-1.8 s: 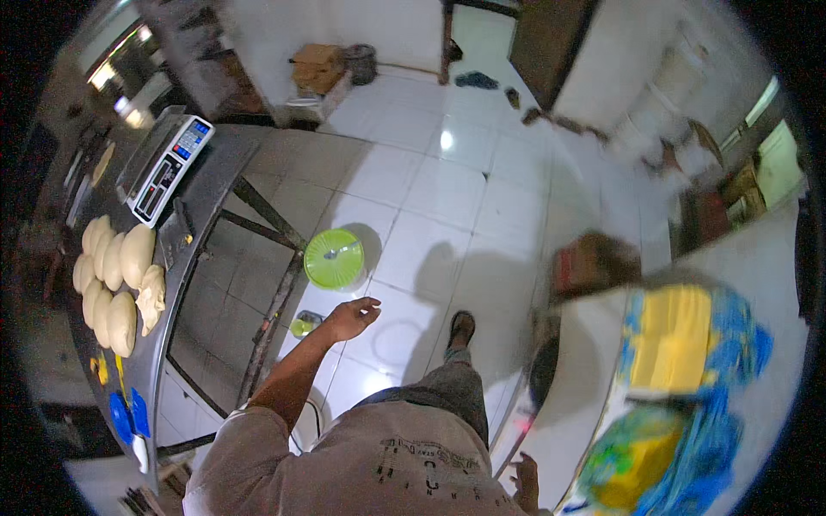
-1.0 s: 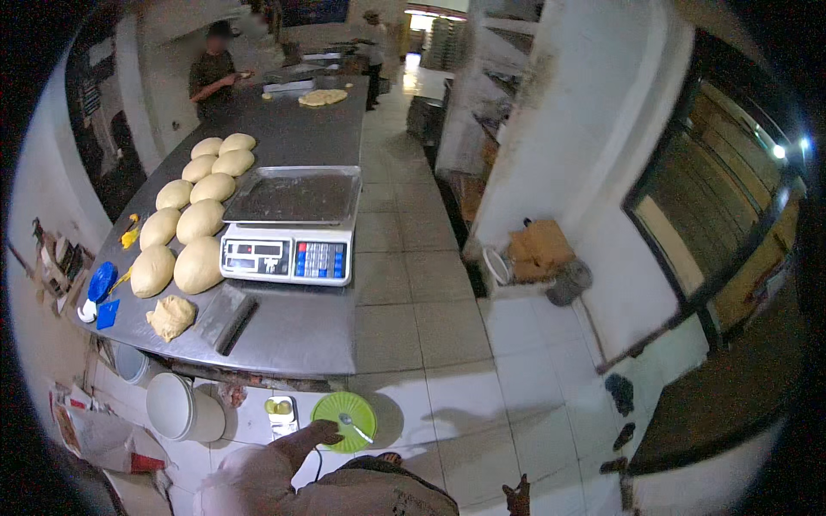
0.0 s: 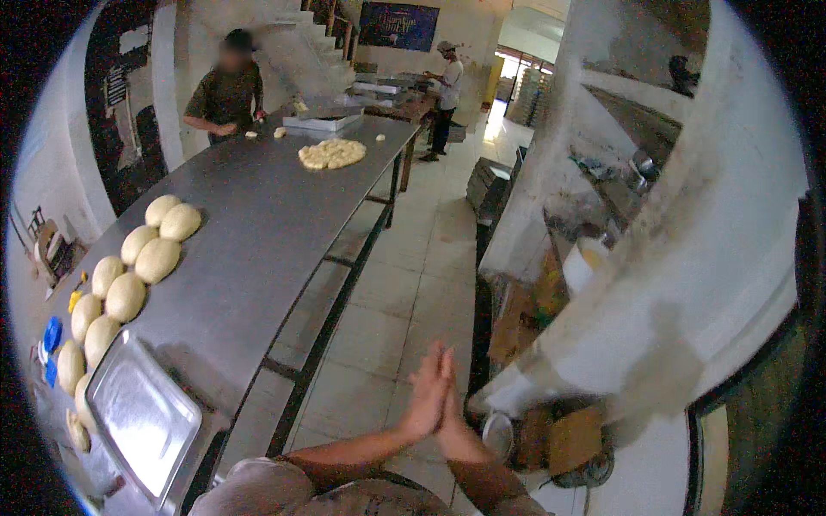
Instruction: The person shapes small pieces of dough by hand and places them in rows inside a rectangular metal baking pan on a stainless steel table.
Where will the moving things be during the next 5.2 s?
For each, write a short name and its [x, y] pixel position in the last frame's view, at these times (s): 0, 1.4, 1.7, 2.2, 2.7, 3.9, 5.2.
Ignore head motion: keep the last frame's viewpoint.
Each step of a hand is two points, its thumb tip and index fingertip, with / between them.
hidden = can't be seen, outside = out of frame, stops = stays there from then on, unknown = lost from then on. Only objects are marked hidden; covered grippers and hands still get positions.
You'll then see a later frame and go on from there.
small dough piece: [379, 137] [379, 137] [384, 136] [383, 126] [382, 118] [348, 93] hidden
small dough piece: hidden [352, 152] [352, 152] [352, 152] [379, 146] [373, 135] [380, 122]
left hand: [446, 369]/[436, 344] [375, 144]/[366, 142] [383, 140]/[375, 143] [365, 144]/[356, 138] [380, 144]/[373, 147] [374, 132]/[374, 132] [381, 121]/[381, 124]
right hand: [452, 367]/[438, 348] [471, 188]/[472, 193] [445, 140]/[444, 144] [397, 129]/[392, 126] [378, 124]/[377, 122] [349, 95]/[345, 95] [383, 115]/[377, 115]

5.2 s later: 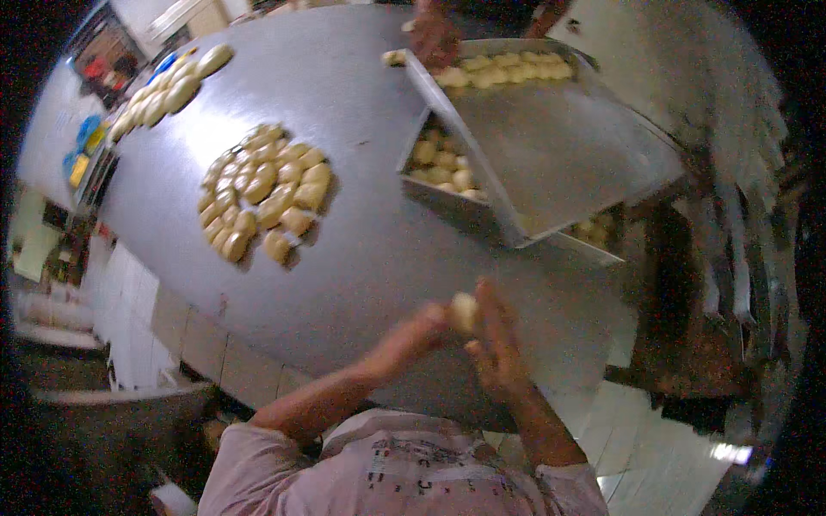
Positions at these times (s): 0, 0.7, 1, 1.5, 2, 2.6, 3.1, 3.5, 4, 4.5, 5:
small dough piece: [463, 312] [543, 355] [524, 347] [534, 293] [543, 217] stops
small dough piece: [276, 246] [294, 272] [318, 287] [414, 300] [394, 300] [533, 319] [566, 318] [591, 316] [564, 212] stops
small dough piece: hidden [306, 218] [306, 218] [306, 218] [306, 218] [304, 218] [348, 288] [339, 290] [410, 317] [512, 324] [577, 324]
small dough piece: hidden hidden hidden hidden hidden hidden hidden [315, 194] [315, 194] [324, 177] [377, 289]
left hand: [438, 313]/[459, 320] [301, 279]/[303, 272] [336, 292]/[329, 284] [417, 311]/[409, 296] [386, 296]/[389, 284] [304, 236]/[294, 202] [361, 290]/[357, 289] [358, 297]/[343, 293] [379, 302]/[409, 305] [330, 201]/[319, 171] [374, 284]/[376, 279]
right hand: [491, 323]/[492, 295] [529, 340]/[547, 333] [517, 330]/[531, 320] [579, 307]/[592, 298] [560, 198]/[564, 180] [545, 305]/[553, 293] [515, 324]/[531, 311] [591, 311]/[593, 301] [468, 296]/[469, 265] [506, 311]/[523, 299] [565, 313]/[575, 308]

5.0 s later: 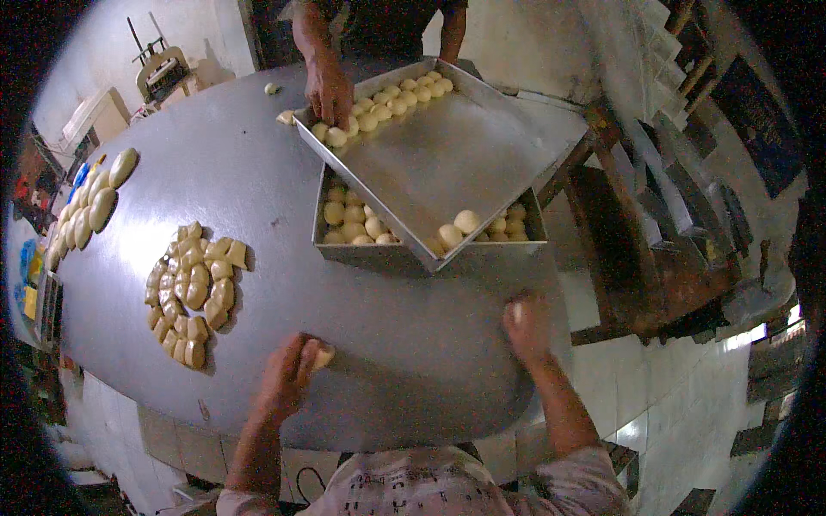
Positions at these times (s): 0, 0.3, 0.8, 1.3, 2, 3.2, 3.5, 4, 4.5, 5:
small dough piece: [519, 312] [524, 306] [475, 223] stops
small dough piece: [321, 356] [369, 344] [354, 356] [481, 333] hidden [495, 216] stops
small dough piece: hidden [318, 348] [329, 355] [303, 348] [327, 359] [496, 334] [524, 327] [521, 263] [511, 188] [519, 211]
small dough piece: hidden hidden hidden hidden hidden hidden [225, 304] [302, 359] [299, 371] [481, 397]
left hand: [317, 352]/[318, 347] [336, 359]/[329, 345] [346, 368]/[343, 356] [316, 349]/[308, 347] [358, 363]/[342, 357] [234, 309]/[209, 287] [233, 314]/[204, 292] [321, 361]/[310, 360] [315, 364]/[308, 359] [273, 337]/[264, 318]
right hand: [503, 306]/[511, 299] [520, 304]/[523, 291] [442, 276]/[441, 245] [475, 315]/[491, 290] [510, 302]/[519, 293] [487, 305]/[496, 291] [496, 327]/[506, 321] [491, 328]/[497, 312] [508, 156]/[511, 146] [470, 379]/[471, 358]

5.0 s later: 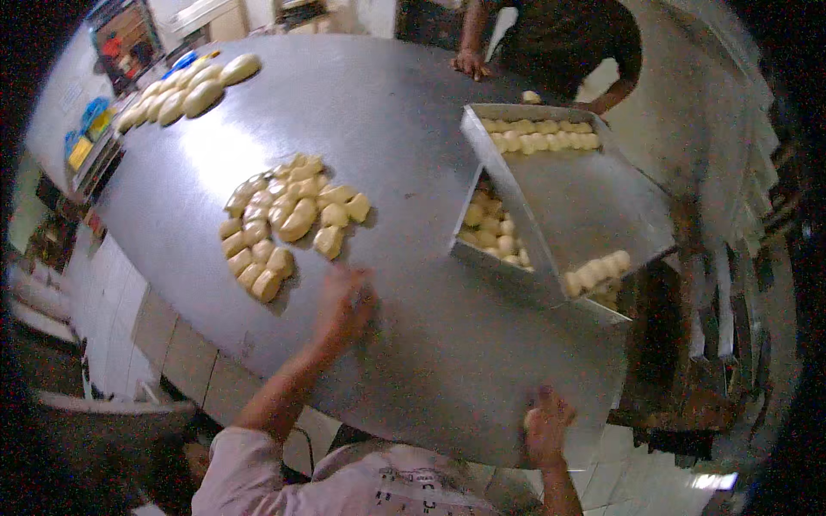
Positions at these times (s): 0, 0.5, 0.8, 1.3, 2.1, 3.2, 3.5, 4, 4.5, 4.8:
small dough piece: [529, 421] [564, 386] [581, 367] [656, 238] [642, 275] stops
small dough piece: [329, 241] [385, 308] [386, 329] [370, 344] [544, 388] [662, 303] [654, 273] stops
small dough piece: hidden hidden hidden [275, 288] hidden [414, 354] [405, 382] [523, 435] [600, 370] [638, 326]
small dough piece: hidden hidden hidden hidden hidden [276, 286] [276, 286] [276, 286] [342, 316] [375, 339]
left hand: [372, 298]/[371, 276] [381, 302]/[380, 286] [405, 335]/[394, 335] [391, 347]/[378, 340] [294, 269]/[293, 250] [418, 354]/[408, 348] [408, 364]/[401, 361] [323, 324]/[337, 306] [337, 323]/[338, 310] [384, 337]/[361, 339]
right hand: [534, 400]/[542, 381] [561, 359]/[574, 351] [562, 364]/[571, 360] [649, 238]/[654, 235] [550, 372]/[568, 359] [671, 303]/[673, 295] [679, 235]/[681, 229] [531, 418]/[535, 399] [561, 369]/[569, 372] [578, 378]/[590, 375]

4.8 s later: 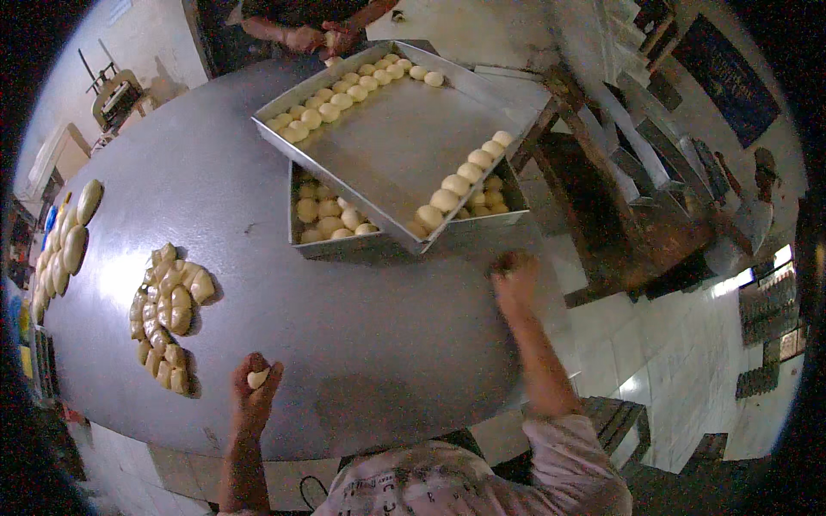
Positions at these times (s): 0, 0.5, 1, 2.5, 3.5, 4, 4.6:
small dough piece: [510, 198] [521, 105] [502, 126] stops
small dough piece: [257, 378] [295, 365] [372, 348] hidden [507, 119] stops
small dough piece: [179, 381] [179, 381] [179, 381] [352, 325] [324, 362] [460, 323] [474, 300]
small dough piece: hidden hidden hidden hidden hidden [181, 361] [189, 390]
left hand: [277, 366]/[260, 381] [301, 371]/[288, 365] [353, 354]/[379, 345] [355, 346]/[337, 337] [326, 376]/[319, 358] [158, 378]/[143, 386] [187, 388]/[182, 376]
right hand: [491, 279]/[502, 270] [525, 101]/[523, 88] [409, 321]/[388, 295] [487, 280]/[490, 265] [466, 154]/[464, 139] [455, 300]/[460, 278] [457, 305]/[462, 291]

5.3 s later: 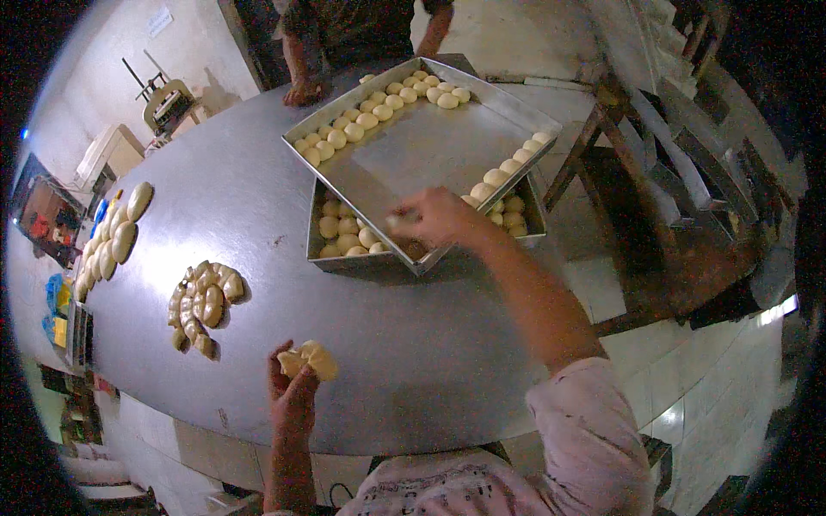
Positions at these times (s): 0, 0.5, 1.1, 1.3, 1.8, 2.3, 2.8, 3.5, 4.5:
small dough piece: [319, 361] [453, 399] [491, 340] [501, 323] [487, 190] [403, 226] stops
small dough piece: [292, 362] [305, 380] [306, 372] [304, 362] [315, 370] [409, 373] [497, 367] [513, 317] [443, 204]
small dough piece: [204, 344] [204, 344] [204, 344] [204, 344] [204, 344] [204, 344] [194, 327] [276, 363] [465, 339]
left hand: [306, 367]/[292, 345] [300, 382]/[301, 375] [314, 385]/[305, 369] [313, 375]/[306, 361] [330, 365]/[316, 373] [338, 394]/[354, 382] [211, 341]/[207, 326] [294, 362]/[281, 362] [205, 334]/[182, 325]
right hand: [413, 194]/[411, 178] [450, 395]/[442, 377] [477, 296]/[488, 292] [487, 329]/[494, 316] [496, 184]/[493, 169] [411, 379]/[404, 362] [474, 358]/[483, 337] [501, 320]/[503, 304] [467, 306]/[476, 288]

